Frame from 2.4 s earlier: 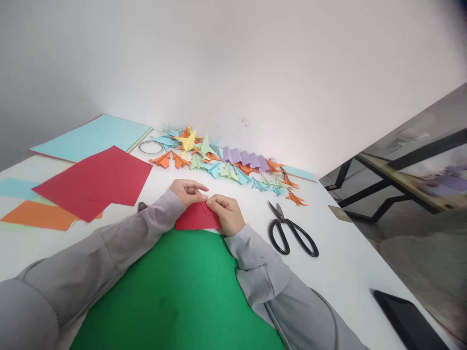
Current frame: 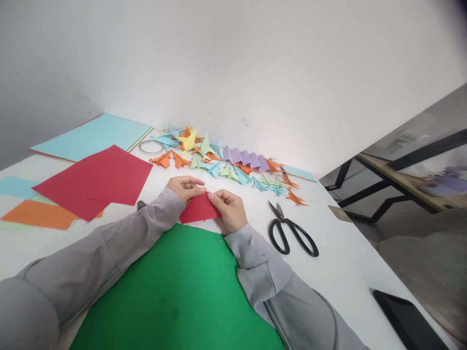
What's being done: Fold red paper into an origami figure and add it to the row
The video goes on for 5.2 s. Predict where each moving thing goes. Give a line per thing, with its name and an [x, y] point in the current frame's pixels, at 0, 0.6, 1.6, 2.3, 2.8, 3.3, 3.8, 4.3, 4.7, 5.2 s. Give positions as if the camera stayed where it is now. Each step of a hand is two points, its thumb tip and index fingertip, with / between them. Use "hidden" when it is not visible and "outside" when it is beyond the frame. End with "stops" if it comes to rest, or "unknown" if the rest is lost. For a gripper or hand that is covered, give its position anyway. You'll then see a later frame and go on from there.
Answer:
folded red origami paper: [200, 209] [203, 211] [207, 204] [212, 183] [213, 183] [215, 185] [217, 188] stops
left hand: [209, 189]/[204, 184] [209, 192]/[206, 186] [208, 190]/[203, 184] [204, 184]/[201, 188] [207, 188]/[203, 193] [210, 190]/[206, 195] stops
right hand: [207, 195]/[209, 202] [208, 198]/[213, 204] [212, 192]/[214, 193] [216, 189]/[216, 189] [212, 193]/[214, 192] [210, 194]/[215, 191] [206, 197]/[212, 194] stops

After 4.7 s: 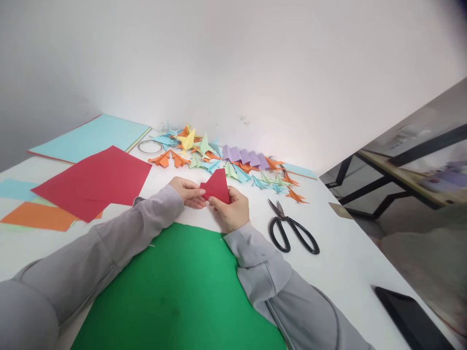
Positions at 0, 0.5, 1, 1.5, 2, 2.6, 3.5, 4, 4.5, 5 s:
right hand: [208, 196]/[214, 193] [209, 198]/[214, 191] [207, 198]/[212, 191] [211, 194]/[215, 191] [214, 190]/[213, 189] [210, 193]/[211, 193] [208, 193]/[209, 199] stops

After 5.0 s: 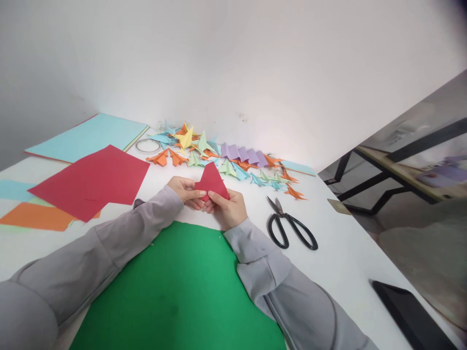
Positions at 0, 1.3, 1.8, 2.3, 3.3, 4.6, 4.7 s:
left hand: [212, 194]/[204, 194] [214, 206]/[209, 205] [214, 204]/[209, 199] [214, 200]/[208, 198] [208, 177]/[206, 189] [211, 206]/[209, 200] [210, 208]/[209, 202]
right hand: [208, 191]/[208, 198] [210, 190]/[211, 198] [210, 188]/[213, 199] [213, 185]/[213, 201] [208, 189]/[212, 199] [203, 194]/[212, 207] [202, 195]/[212, 210]

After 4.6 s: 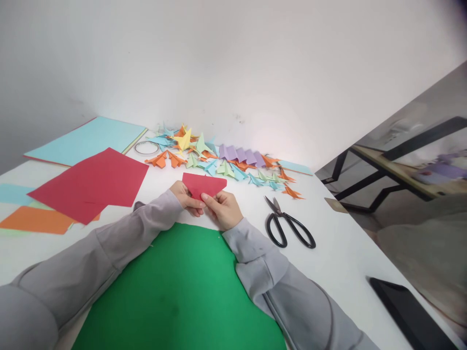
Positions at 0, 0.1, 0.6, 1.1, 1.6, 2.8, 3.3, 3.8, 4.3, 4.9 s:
folded red origami paper: [204, 186] [204, 186] [208, 193] [210, 191] [209, 191] [215, 191] [212, 195] [212, 190] [208, 188] [211, 192]
left hand: [209, 206]/[207, 201] [209, 208]/[208, 203] [209, 213]/[207, 208] [212, 212]/[208, 203] [213, 208]/[208, 201] [217, 213]/[208, 199] [209, 215]/[203, 203] [213, 213]/[207, 202] [211, 210]/[205, 201] [212, 209]/[205, 204]
right hand: [201, 195]/[211, 208] [200, 196]/[210, 211] [204, 195]/[199, 203] [209, 188]/[207, 203] [205, 192]/[206, 207] [205, 193]/[205, 196] [199, 202]/[210, 219] [211, 189]/[211, 213] [204, 194]/[208, 217] [208, 191]/[208, 210]

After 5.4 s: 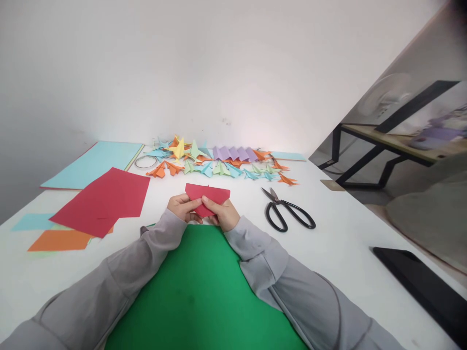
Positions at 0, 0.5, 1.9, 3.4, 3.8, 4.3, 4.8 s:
right hand: [203, 195]/[206, 210] [205, 192]/[206, 217] [215, 185]/[215, 217] [213, 187]/[210, 203] [216, 186]/[206, 183] [210, 189]/[206, 202] [205, 192]/[207, 208]

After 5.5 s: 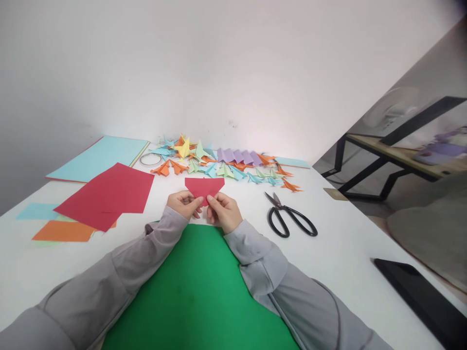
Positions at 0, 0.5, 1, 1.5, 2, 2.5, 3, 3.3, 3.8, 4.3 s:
folded red origami paper: [204, 189] [208, 187] [210, 189] [202, 185] [204, 182] [205, 187] [207, 191] [203, 195] [208, 204] [201, 202]
left hand: [208, 198]/[199, 204] [205, 198]/[198, 190] [198, 200]/[199, 183] [195, 190]/[190, 188] [204, 197]/[193, 201] [203, 196]/[194, 194] [203, 195]/[195, 200] [197, 192]/[191, 194] [203, 198]/[199, 193] [200, 194]/[198, 187]
right hand: [207, 194]/[212, 207] [207, 195]/[213, 205] [208, 195]/[214, 208] [203, 199]/[206, 212] [205, 196]/[207, 200] [206, 197]/[212, 203] [203, 200]/[207, 213] [222, 186]/[211, 204] [210, 196]/[213, 194] [215, 193]/[215, 198]

